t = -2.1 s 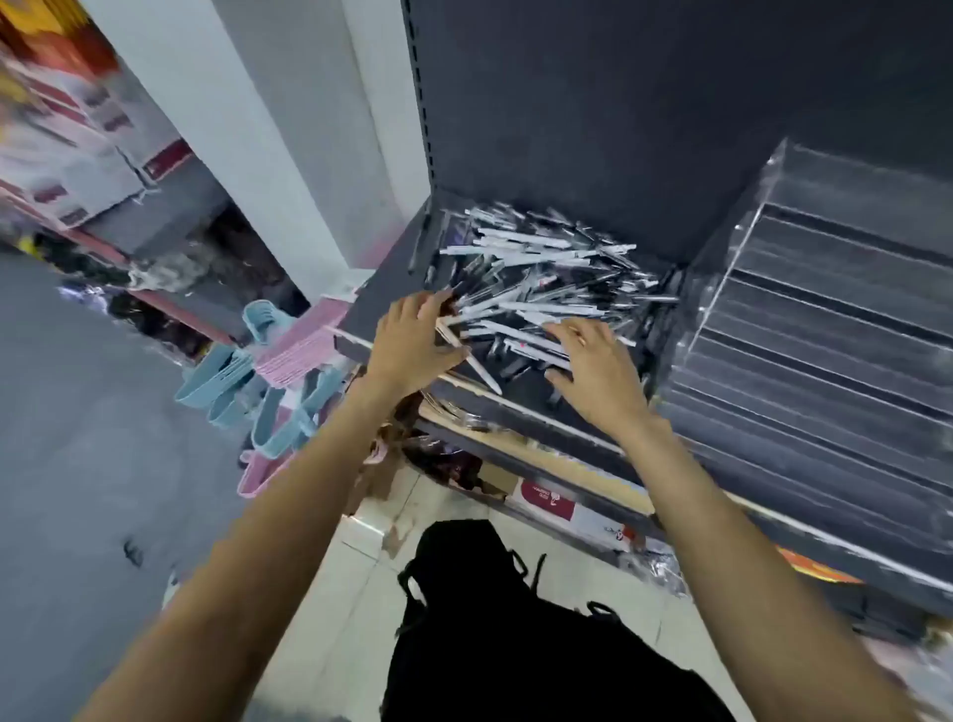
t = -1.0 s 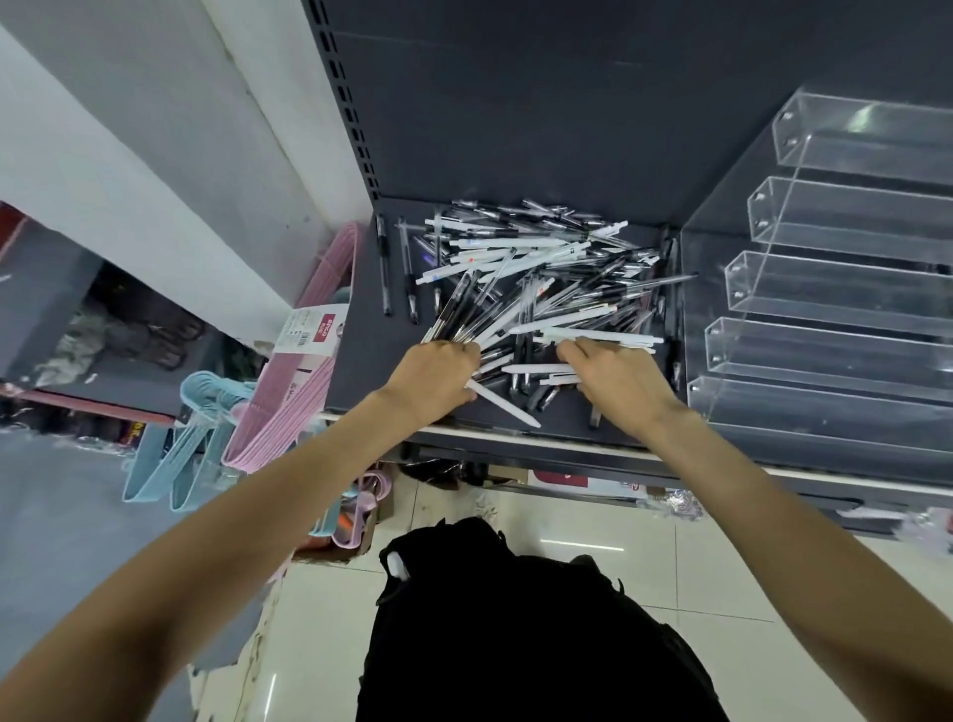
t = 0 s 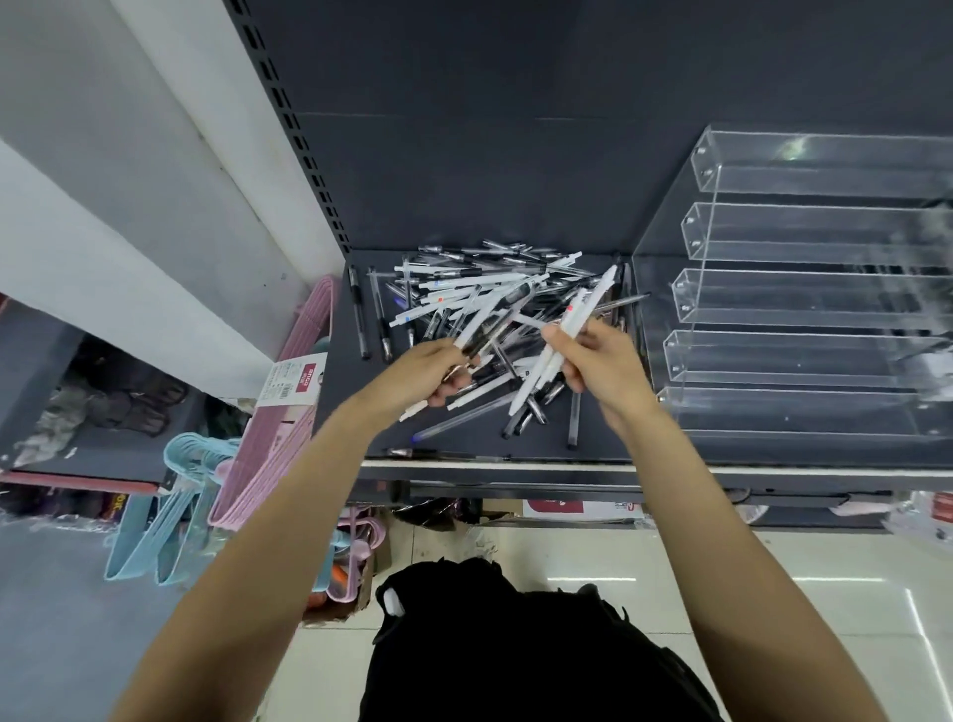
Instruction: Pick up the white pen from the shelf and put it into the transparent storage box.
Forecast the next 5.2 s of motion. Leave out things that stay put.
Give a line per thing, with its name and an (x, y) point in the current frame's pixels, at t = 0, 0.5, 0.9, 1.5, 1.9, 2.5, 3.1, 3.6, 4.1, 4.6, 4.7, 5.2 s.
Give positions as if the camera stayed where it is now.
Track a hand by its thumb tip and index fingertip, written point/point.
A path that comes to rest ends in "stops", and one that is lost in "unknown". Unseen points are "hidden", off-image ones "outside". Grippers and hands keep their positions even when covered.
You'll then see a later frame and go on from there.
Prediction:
white pen with red mark: (563, 330) (562, 314) (512, 329) (501, 307) (498, 355) (465, 374) (387, 263) (413, 385) (469, 412) (439, 410) (439, 396) (563, 349)
white pen: (569, 336) (571, 317) (527, 320) (438, 376) (447, 379) (459, 398) (442, 397) (407, 390) (461, 409) (431, 409) (431, 403) (542, 356)
white pen: (444, 383) (533, 326) (493, 335) (414, 388) (424, 398) (432, 408) (429, 428) (413, 413) (449, 425) (422, 424) (425, 413) (533, 373)
black gel pen: hidden hidden hidden (401, 358) (395, 373) (413, 367) hidden hidden (427, 367) (409, 318) (421, 340) (551, 335)
left hand: (463, 359)/(482, 368) (526, 362)/(545, 356) (510, 380)/(528, 368) (431, 363)/(454, 344) (428, 368)/(449, 345) (450, 384)/(480, 369) (447, 402)/(463, 383) (420, 378)/(423, 347) (468, 398)/(484, 378) (438, 391)/(447, 380) (442, 381)/(450, 360) (551, 346)/(578, 337)
right hand: (543, 329)/(552, 341) (540, 325)/(542, 321) (493, 324)/(492, 331) (461, 320)/(466, 309) (484, 359)/(485, 342) (440, 374)/(444, 366) (429, 250)/(444, 245) (447, 399)/(448, 390) (379, 368)/(377, 368) (474, 328)/(473, 319) (489, 366)/(482, 353) (609, 368)/(606, 357)

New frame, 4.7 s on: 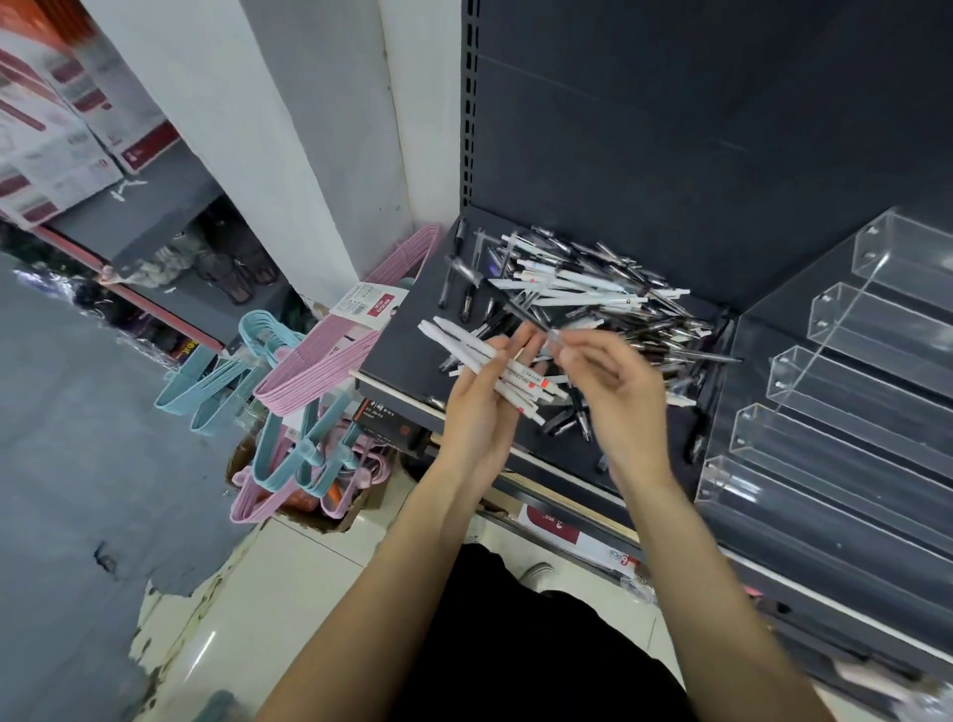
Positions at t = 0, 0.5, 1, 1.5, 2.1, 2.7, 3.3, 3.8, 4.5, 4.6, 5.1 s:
white pen with red mark: (503, 359) (621, 367) (822, 418) (836, 388) (952, 391) outside outside stops
white pen: (488, 366) (610, 368) (797, 416) (816, 393) (930, 405) (932, 404) outside outside outside outside outside
white pen: (481, 372) (595, 380) (802, 435) (838, 418) outside outside outside outside outside outside outside
black gel pen: (506, 304) (631, 352) outside (936, 279) outside stops
left hand: (507, 351)/(523, 334) (626, 361)/(656, 365) (830, 405)/(860, 394) (841, 379)/(875, 364) outside outside outside outside outside outside outside
right hand: (559, 354)/(558, 339) (676, 407)/(678, 394) outside outside outside outside outside outside outside outside outside

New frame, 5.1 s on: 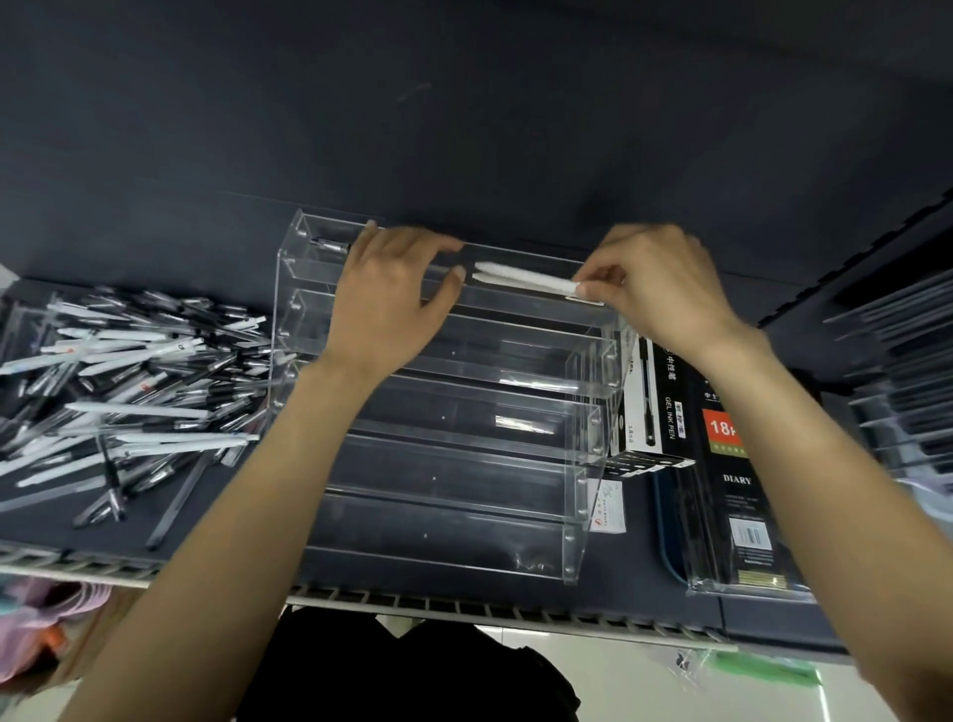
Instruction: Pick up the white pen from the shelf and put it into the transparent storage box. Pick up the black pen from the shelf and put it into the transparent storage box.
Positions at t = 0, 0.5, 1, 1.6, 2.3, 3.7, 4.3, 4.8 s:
white pen: (539, 280) (540, 293) (517, 303) stops
black gel pen: hidden hidden hidden hidden hidden (17, 444) (14, 505) (16, 505)
black gel pen: hidden hidden hidden hidden hidden outside outside (2, 498)
frosted pen with blue tip: (52, 494) (52, 494) (52, 494) hidden hidden (21, 473) (19, 506) (14, 516)
left hand: (453, 264)/(452, 249) (425, 268)/(423, 258) (65, 412)/(77, 398) (67, 479)/(82, 451) (74, 468)/(76, 451) outside/(18, 430) outside/(26, 456) outside/(28, 467)
right hand: (574, 286)/(575, 281) (585, 291)/(581, 289) (192, 445)/(176, 434) (203, 497)/(163, 476) (227, 485)/(188, 486) outside outside outside

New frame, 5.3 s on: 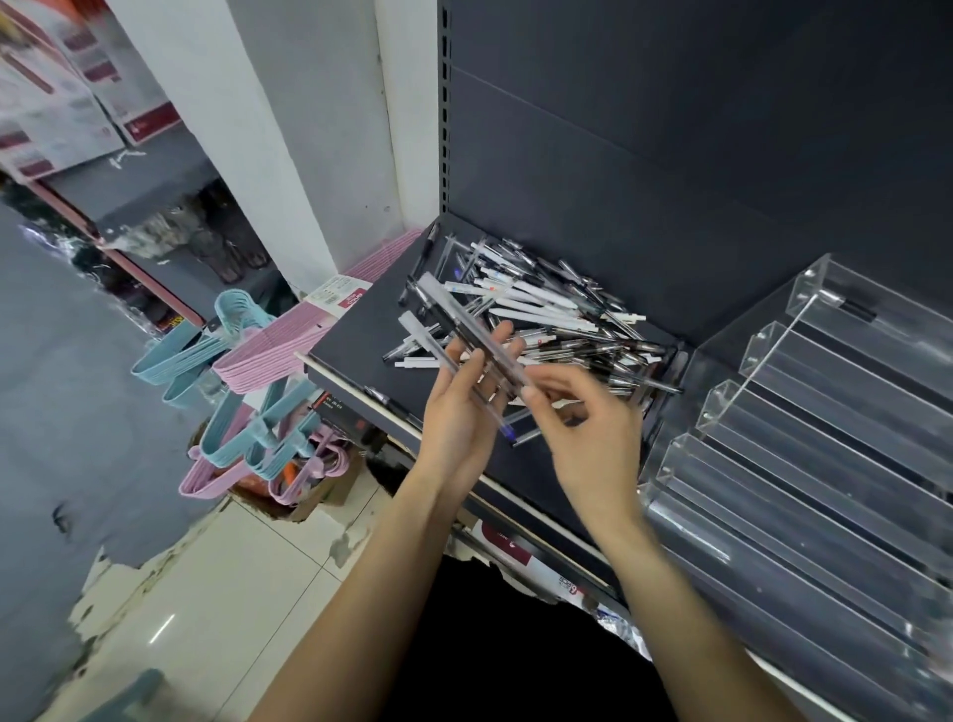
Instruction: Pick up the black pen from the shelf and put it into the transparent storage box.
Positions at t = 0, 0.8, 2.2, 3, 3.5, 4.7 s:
black gel pen: (474, 350) (532, 384) (868, 412) (867, 319) (883, 334) (883, 334)
black gel pen: (465, 354) (508, 363) (852, 440) (788, 384) (900, 311) (879, 342)
frosted pen with blue tip: (459, 375) (499, 401) (769, 439) (716, 388) (755, 394) (789, 415)
frosted pen with black tip: (474, 330) (522, 386) (830, 433) (766, 383) (810, 379) (862, 413)
left hand: (487, 352)/(490, 331) (539, 388)/(552, 366) (884, 440)/(884, 399) (807, 369)/(809, 325) (858, 366)/(857, 324) (932, 420)/(927, 403)
right hand: (524, 388)/(520, 371) (540, 345)/(543, 317) (945, 474)/outside (914, 329)/(930, 329) (951, 369)/(940, 350) (931, 457)/(937, 442)

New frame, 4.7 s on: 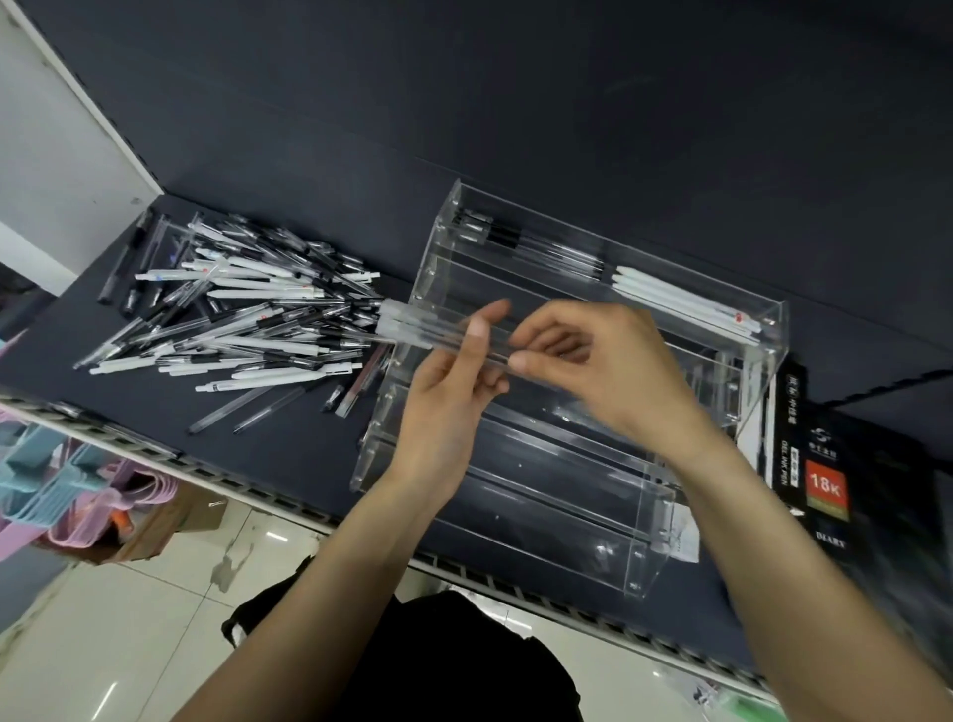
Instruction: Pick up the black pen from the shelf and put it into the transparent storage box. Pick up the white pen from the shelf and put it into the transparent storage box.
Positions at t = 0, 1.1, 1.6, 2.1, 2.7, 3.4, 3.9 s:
frosted pen with blue tip: (454, 345) (376, 410) (460, 438) stops
frosted pen with black tip: (459, 330) (440, 455) (449, 459) stops
left hand: (486, 325)/(515, 310) (347, 398)/(342, 392) (373, 407)/(355, 382) (422, 461)/(430, 435) (177, 425)/(195, 404) (237, 405)/(241, 371) (230, 383)/(236, 364)
right hand: (506, 360)/(509, 345) (479, 445)/(455, 431) (497, 460)/(495, 433) (482, 446)/(473, 419) (330, 440)/(312, 420) (309, 398)/(297, 369) (339, 402)/(313, 384)

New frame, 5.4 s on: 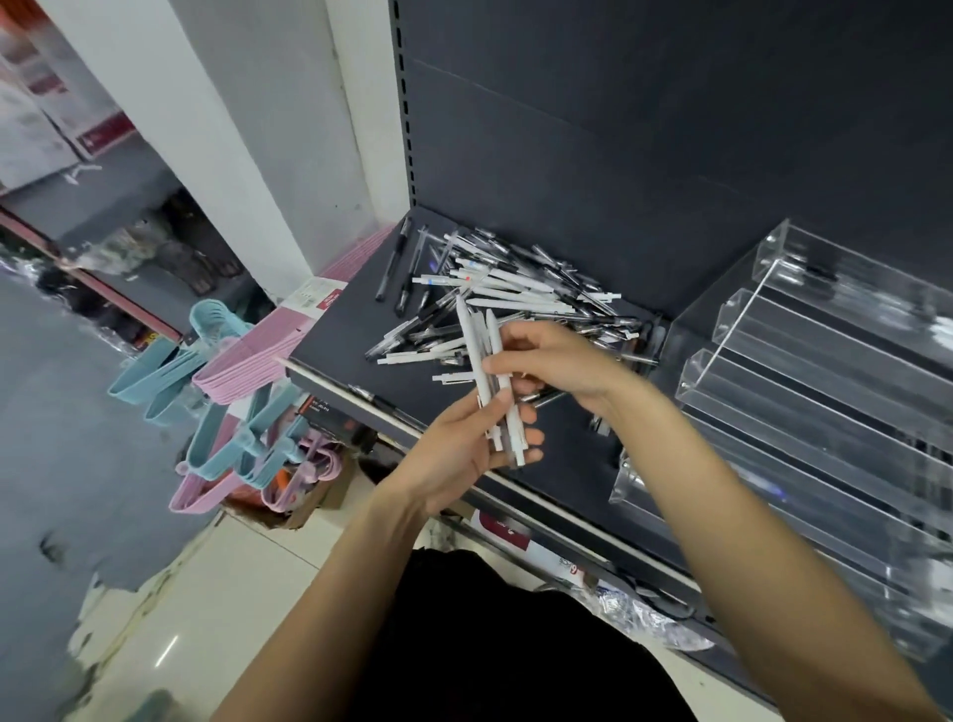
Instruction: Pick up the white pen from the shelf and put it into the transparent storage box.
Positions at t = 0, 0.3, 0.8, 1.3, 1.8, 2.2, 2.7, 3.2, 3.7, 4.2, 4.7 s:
white pen: (505, 387) (486, 395) (494, 391) (635, 441) outside outside outside outside stops
white pen: (478, 372) (465, 387) (466, 391) (580, 428) (886, 438) (919, 421) (917, 406) (911, 394) outside outside outside
frosted gray pen: (490, 380) (473, 379) (482, 397) (595, 434) (914, 439) (944, 423) (942, 405) (899, 382) (931, 421) (899, 429) (855, 420)
left hand: (511, 392)/(540, 393) (500, 409)/(525, 401) (507, 413)/(533, 393) (628, 467)/(655, 472) outside outside outside outside outside (944, 448)/(939, 435) (878, 423)/(897, 429)
right hand: (481, 365)/(480, 365) (460, 350)/(456, 338) (462, 344)/(447, 317) (599, 435)/(582, 427) outside outside outside (942, 414)/(952, 408) outside outside outside

